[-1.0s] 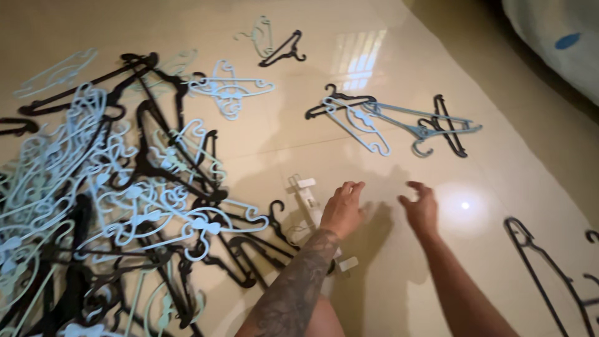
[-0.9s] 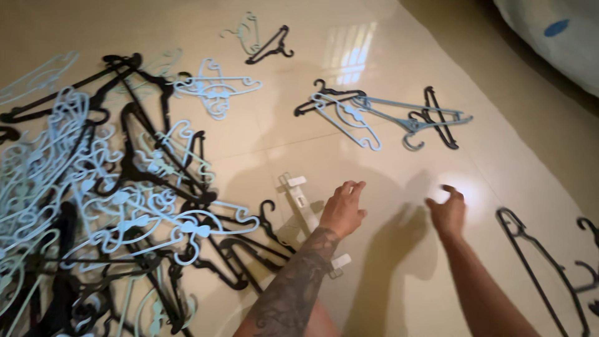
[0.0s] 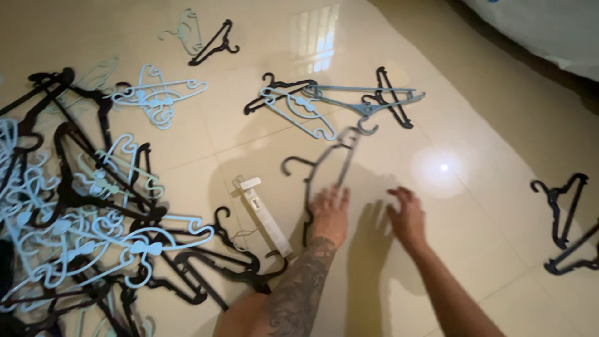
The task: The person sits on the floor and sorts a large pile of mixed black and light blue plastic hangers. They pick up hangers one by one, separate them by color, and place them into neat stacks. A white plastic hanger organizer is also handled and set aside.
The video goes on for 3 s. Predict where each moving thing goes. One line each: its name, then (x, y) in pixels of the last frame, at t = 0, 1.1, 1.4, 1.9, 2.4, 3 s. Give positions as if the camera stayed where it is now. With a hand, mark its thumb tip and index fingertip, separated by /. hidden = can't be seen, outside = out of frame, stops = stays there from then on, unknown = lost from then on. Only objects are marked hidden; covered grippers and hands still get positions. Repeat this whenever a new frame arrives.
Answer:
large thin black hanger: (328, 183) (364, 156) (308, 139) (230, 144) (186, 147) (186, 147)
small black hanger: (564, 204) (529, 164) (430, 117) (255, 76) hidden hidden
small black hanger: (577, 253) (548, 188) (453, 133) (309, 118) (201, 155) (211, 159)
white clip hanger: (265, 223) (265, 223) (265, 223) (265, 223) (221, 206) (181, 209)
pile of black and blue hangers: (80, 220) (80, 220) (80, 220) (80, 220) (61, 262) (81, 238)
left hand: (344, 216)/(346, 188) (357, 198)/(367, 185) (320, 178)/(325, 167) (253, 184)/(255, 167) (205, 233)/(172, 209) (142, 276)/(84, 276)
right hand: (389, 209)/(390, 192) (504, 209)/(520, 191) (430, 157)/(435, 145) (324, 146)/(318, 134) (224, 202)/(218, 167) (211, 247)/(174, 214)

